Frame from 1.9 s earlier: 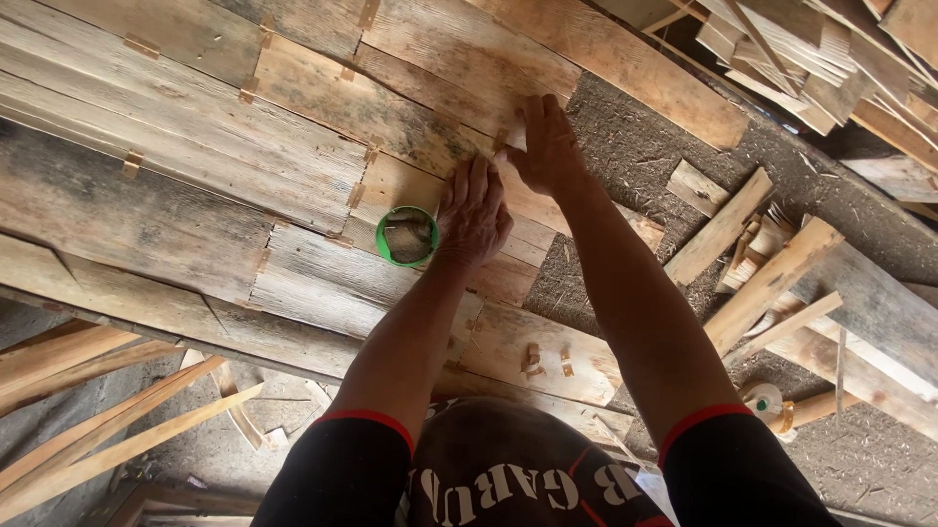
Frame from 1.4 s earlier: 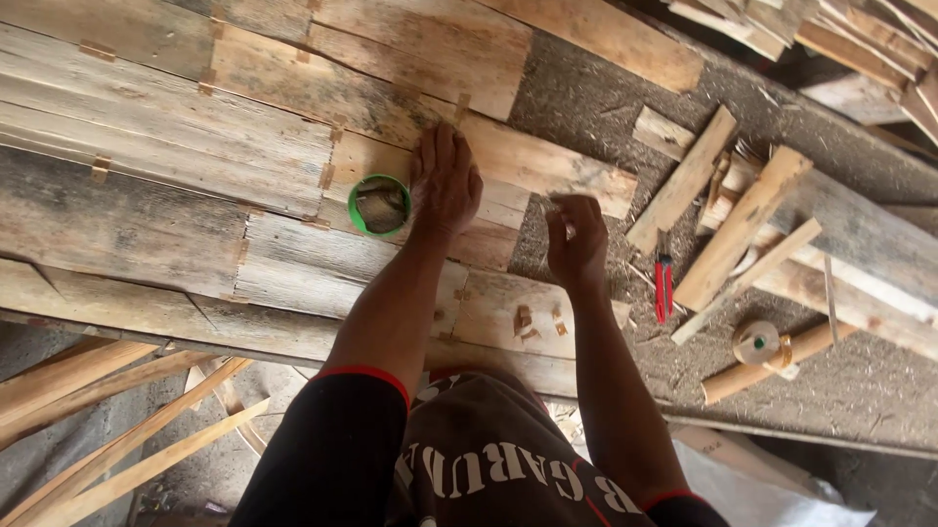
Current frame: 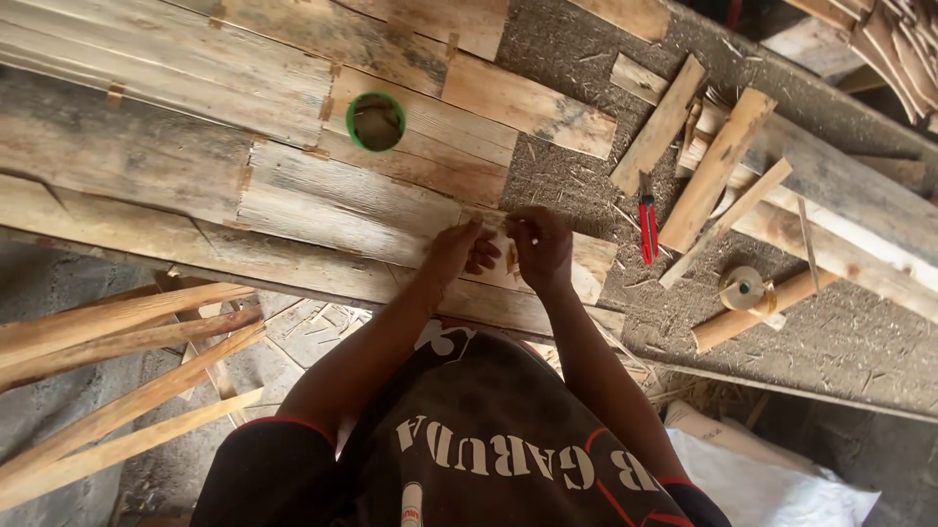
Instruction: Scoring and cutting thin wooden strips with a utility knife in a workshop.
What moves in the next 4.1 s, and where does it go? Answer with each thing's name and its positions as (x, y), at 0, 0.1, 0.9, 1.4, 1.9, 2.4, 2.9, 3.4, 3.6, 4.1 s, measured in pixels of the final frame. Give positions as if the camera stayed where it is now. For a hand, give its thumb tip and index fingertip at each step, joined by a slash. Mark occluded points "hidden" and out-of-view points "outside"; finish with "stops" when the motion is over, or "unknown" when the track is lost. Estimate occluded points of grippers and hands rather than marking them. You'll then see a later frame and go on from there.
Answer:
small piece of brown paper tape: (492, 221) (473, 213) (383, 163) (369, 138) (365, 124) (377, 124) (390, 137) (368, 129) stops
left hand: (479, 217)/(490, 239) (460, 208)/(477, 223) (380, 162)/(376, 156) (361, 136)/(358, 133) (351, 130)/(343, 114) (382, 123)/(344, 126) (376, 124)/(347, 128) (351, 124)/(336, 114) (350, 123)/(336, 105) (351, 121)/(338, 104)
right hand: (513, 222)/(513, 218) (485, 215)/(485, 210) (391, 163)/(392, 158) (383, 141)/(384, 138) (380, 129)/(394, 104) (388, 129)/(407, 108) (401, 138)/(418, 122) (385, 131)/(395, 108) (374, 131)/(385, 107) (382, 123)/(410, 105)

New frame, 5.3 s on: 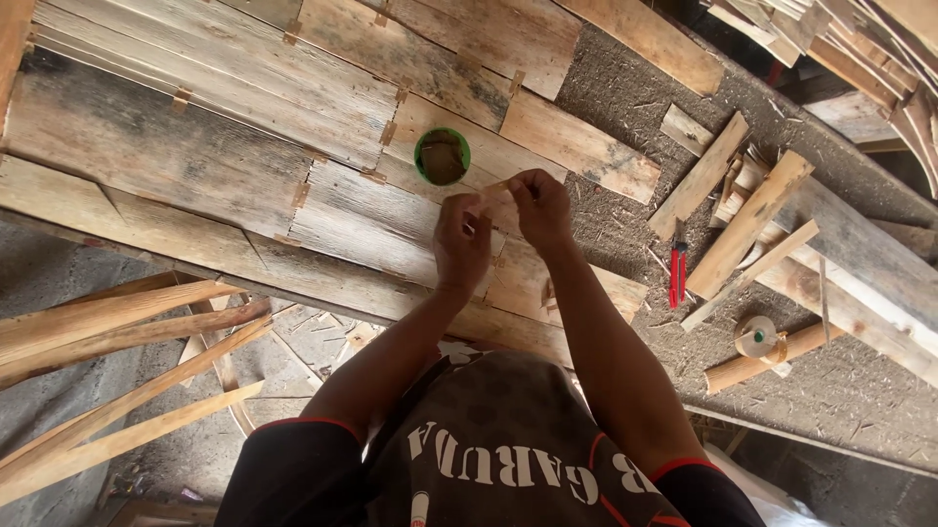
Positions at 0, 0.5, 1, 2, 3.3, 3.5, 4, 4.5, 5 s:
small piece of brown paper tape: (494, 190) (511, 147) (514, 141) (512, 133) (507, 132) (505, 133) (507, 135) (508, 130) (508, 126)
left hand: (485, 209)/(477, 198) (527, 207)/(510, 176) (540, 197)/(514, 157) (528, 193)/(512, 157) (526, 189)/(506, 155) (525, 189)/(505, 155) (524, 191)/(504, 164) (525, 188)/(508, 149) (523, 188)/(505, 150)
right hand: (512, 182)/(511, 186) (519, 139)/(522, 138) (514, 129)/(517, 129) (519, 123)/(525, 116) (501, 126)/(524, 109) (503, 126)/(523, 109) (507, 140)/(523, 108) (503, 129)/(529, 116) (504, 121)/(531, 116)

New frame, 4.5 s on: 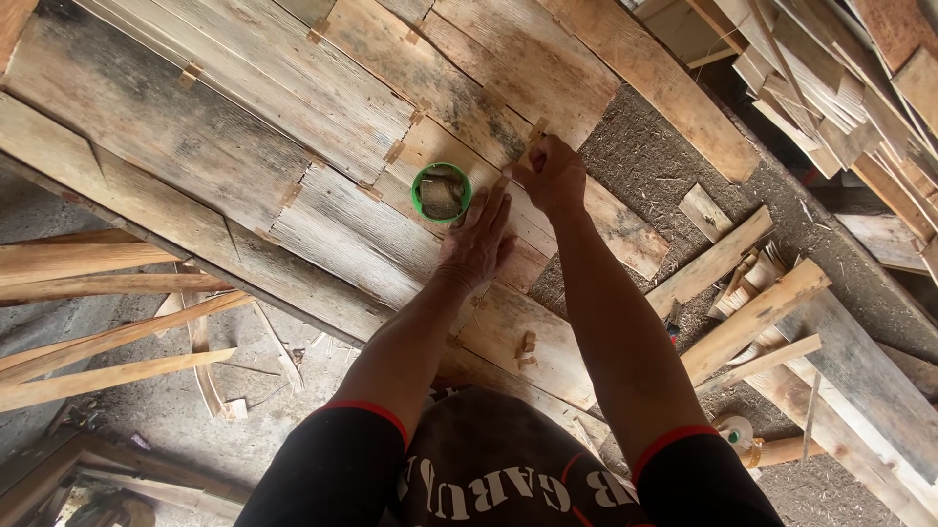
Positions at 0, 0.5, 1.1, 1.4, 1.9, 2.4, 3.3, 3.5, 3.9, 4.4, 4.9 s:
small piece of brown paper tape: (507, 176) (509, 171) (505, 177) (500, 196) stops
thin pale wood sliver: hidden hidden hidden hidden (593, 461) (593, 461) (593, 461) (585, 477) (572, 444) stops
left hand: (513, 238)/(504, 193) (511, 237)/(501, 194) (511, 236)/(499, 193) (509, 238)/(501, 195) (517, 236)/(509, 197) (515, 269)/(507, 230) (375, 389)/(369, 379) (367, 392)/(365, 379) (346, 390)/(341, 398) (352, 383)/(336, 382) (486, 455)/(482, 442)
right hand: (504, 172)/(534, 164) (508, 162)/(536, 164) (499, 177)/(530, 152) (516, 200)/(527, 170) (551, 371)/(564, 359) (603, 420)/(613, 414) (590, 445)/(604, 442) (552, 459)/(559, 455) (487, 460)/(475, 451) (543, 494)/(544, 482) (653, 482)/(663, 457)

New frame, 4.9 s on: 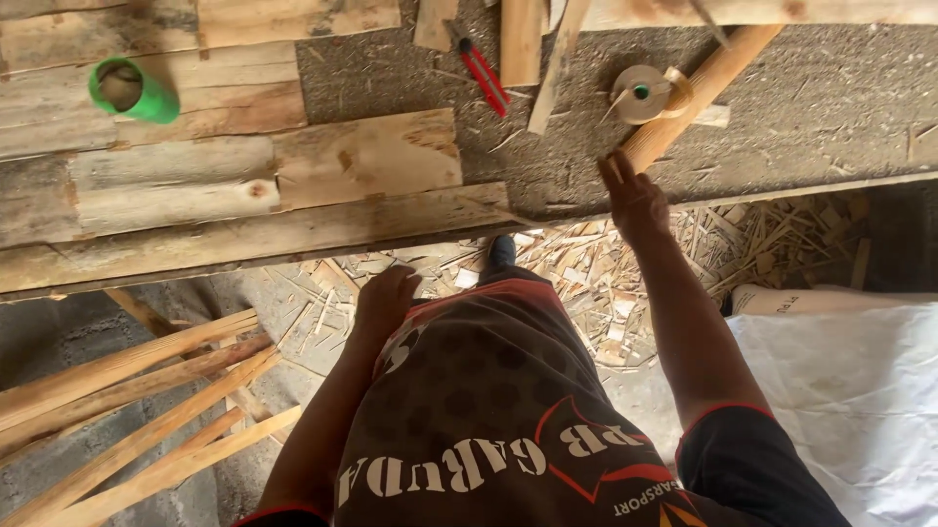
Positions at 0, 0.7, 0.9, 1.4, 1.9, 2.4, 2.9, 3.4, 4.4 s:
thin pale wood sliver: (503, 212) (512, 229) (517, 223) (570, 119) (470, 98) stops
short curled orange wood strip: (692, 97) (665, 114) (665, 110) (658, 116) (662, 112) (679, 109) (676, 123) (672, 95) (677, 22)
left hand: (415, 278)/(411, 274) (494, 232)/(497, 224) (498, 222)/(502, 215) (555, 134)/(558, 104) (567, 182)/(566, 173) (595, 171)/(585, 165) (601, 192)/(594, 185) (572, 167)/(575, 161) (574, 99)/(564, 104)
right hand: (625, 194)/(601, 159) (611, 183)/(589, 161) (614, 181)/(589, 164) (612, 176)/(582, 161) (640, 140)/(633, 124) (700, 125)/(725, 101) (696, 136)/(675, 139) (686, 109)/(672, 114) (727, 24)/(728, 18)

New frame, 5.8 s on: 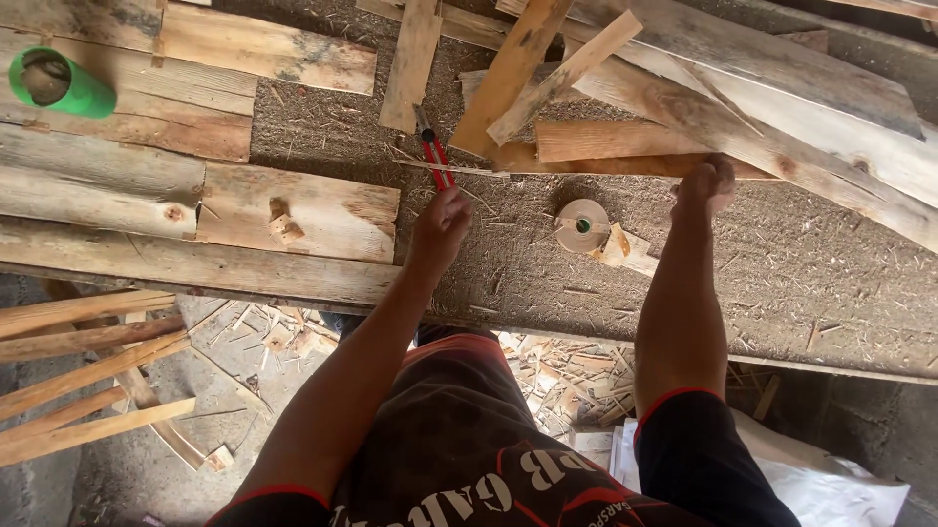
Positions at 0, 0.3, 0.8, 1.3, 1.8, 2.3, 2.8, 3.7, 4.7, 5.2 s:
long thin speckled wood strip: (682, 165) (697, 178) (703, 205) (698, 200) (701, 201) (704, 213) (712, 208) (571, 171) (490, 135) (520, 168)
left hand: (469, 207)/(457, 190) (498, 183)/(485, 165) (528, 207)/(532, 194) (479, 193)/(489, 185) (458, 174)/(479, 181) (438, 174)/(487, 200) (456, 184)/(464, 190) (384, 137)/(427, 139) (206, 182)/(249, 155) (237, 210)/(286, 182)
right hand: (704, 173)/(700, 155) (719, 184)/(725, 169) (717, 222)/(740, 215) (764, 211)/(761, 206) (797, 184)/(805, 185) (800, 187)/(828, 214) (761, 206)/(776, 200) (600, 242)/(625, 240) (554, 142)/(563, 125) (582, 196)/(574, 180)

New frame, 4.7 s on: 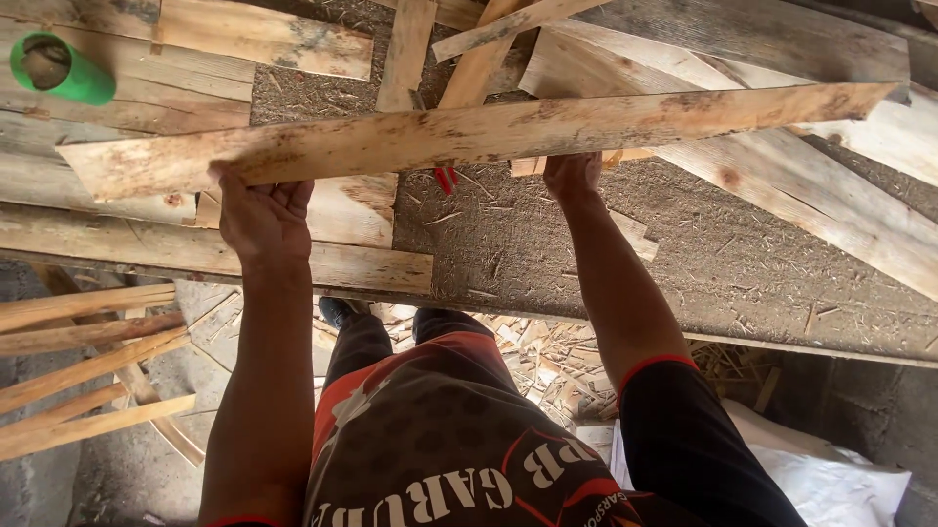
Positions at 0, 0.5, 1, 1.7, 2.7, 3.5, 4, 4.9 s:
long thin speckled wood strip: (491, 132) (518, 167) (502, 224) (459, 260) (443, 271) (399, 256) (388, 249) (504, 244)
left hand: (213, 172)/(255, 146) (242, 202)/(290, 175) (233, 223)/(279, 202) (279, 247)/(295, 221) (274, 249)/(281, 230) (219, 240)/(238, 224) (250, 235)/(257, 209) (301, 227)/(301, 223)
right hand: (553, 140)/(562, 124) (582, 189)/(574, 175) (583, 235)/(562, 216) (519, 273)/(509, 255) (474, 283)/(468, 266) (502, 273)/(504, 263) (501, 273)/(506, 266) (525, 258)/(532, 252)

